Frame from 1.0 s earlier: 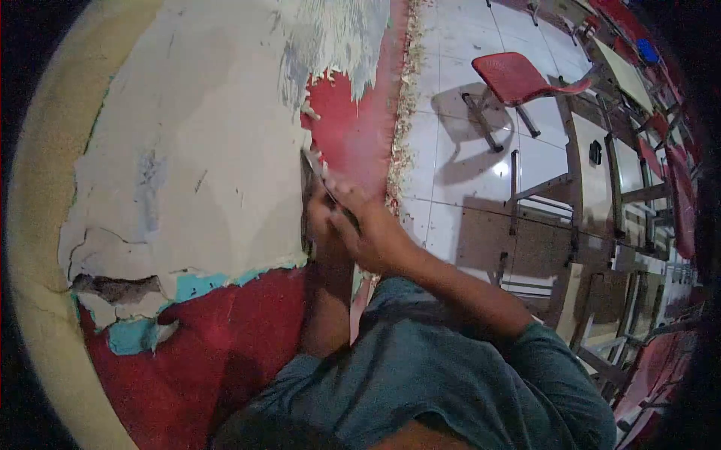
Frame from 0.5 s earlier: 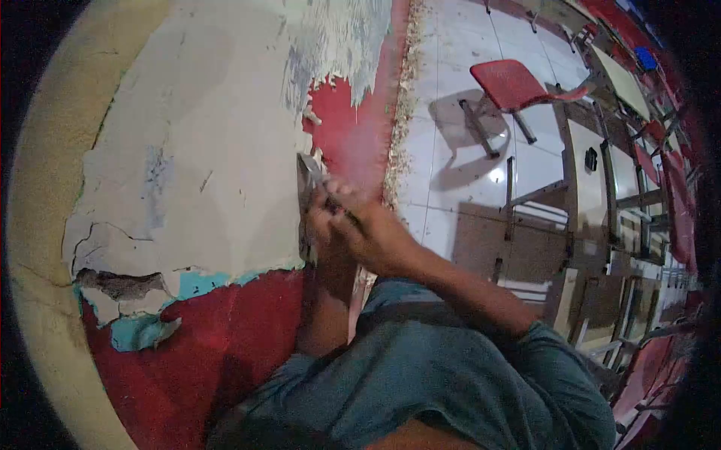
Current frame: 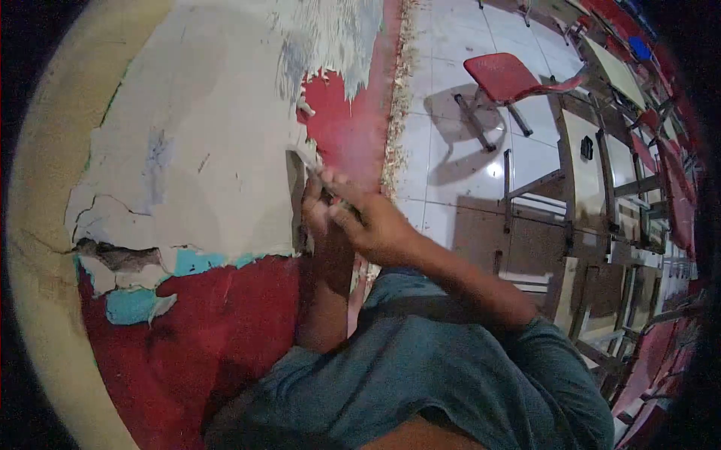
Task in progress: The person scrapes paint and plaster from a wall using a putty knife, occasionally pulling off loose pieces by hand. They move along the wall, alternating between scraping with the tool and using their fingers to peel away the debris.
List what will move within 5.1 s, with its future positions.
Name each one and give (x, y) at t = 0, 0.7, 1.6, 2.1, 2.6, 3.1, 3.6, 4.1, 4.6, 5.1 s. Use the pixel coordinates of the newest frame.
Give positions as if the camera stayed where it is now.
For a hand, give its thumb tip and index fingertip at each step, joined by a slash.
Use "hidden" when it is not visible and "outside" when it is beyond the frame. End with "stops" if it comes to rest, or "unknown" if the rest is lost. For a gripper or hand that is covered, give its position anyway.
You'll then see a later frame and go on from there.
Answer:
metal putty knife: (314, 172) (319, 162) (449, 238) (491, 283) (491, 250) (488, 214) (368, 139) (309, 152) (302, 143) (305, 141)
left hand: (323, 178)/(335, 167) (312, 172)/(326, 163) (377, 166)/(384, 164) (297, 105)/(306, 93) (358, 121)/(354, 113) (399, 205)/(399, 209) (362, 145)/(380, 133) (298, 158)/(314, 149) (291, 148)/(305, 138) (300, 163)/(305, 132)
right hand: (336, 208)/(331, 176) (335, 200)/(327, 167) (453, 258)/(456, 242) (491, 291)/(495, 290) (479, 258)/(482, 252) (489, 230)/(491, 217) (400, 173)/(382, 141) (323, 193)/(320, 154) (313, 185)/(312, 157) (315, 180)/(313, 154)

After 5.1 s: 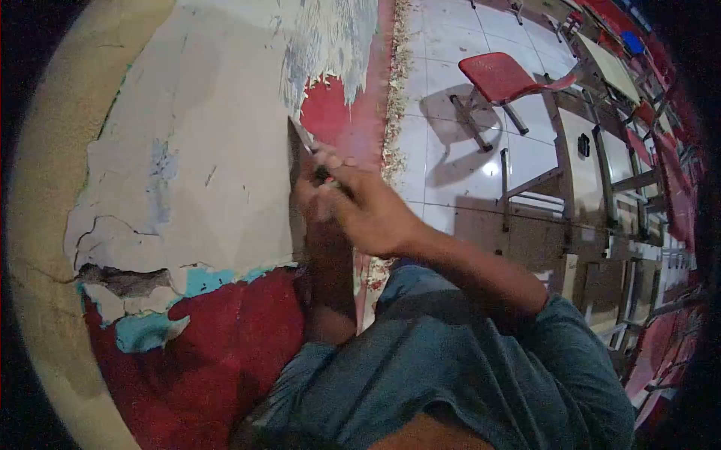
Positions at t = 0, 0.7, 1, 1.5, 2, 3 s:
metal putty knife: (311, 150) (310, 146) (313, 144) (325, 124) (314, 140) (311, 147)
left hand: (307, 172)/(311, 140) (306, 149)/(318, 139) (304, 158)/(315, 148) (308, 146)/(320, 145) (305, 147)/(316, 136) (309, 137)/(326, 133)
right hand: (324, 190)/(320, 163) (332, 183)/(320, 151) (332, 186)/(320, 153) (339, 173)/(327, 151) (334, 173)/(326, 143) (335, 184)/(317, 157)

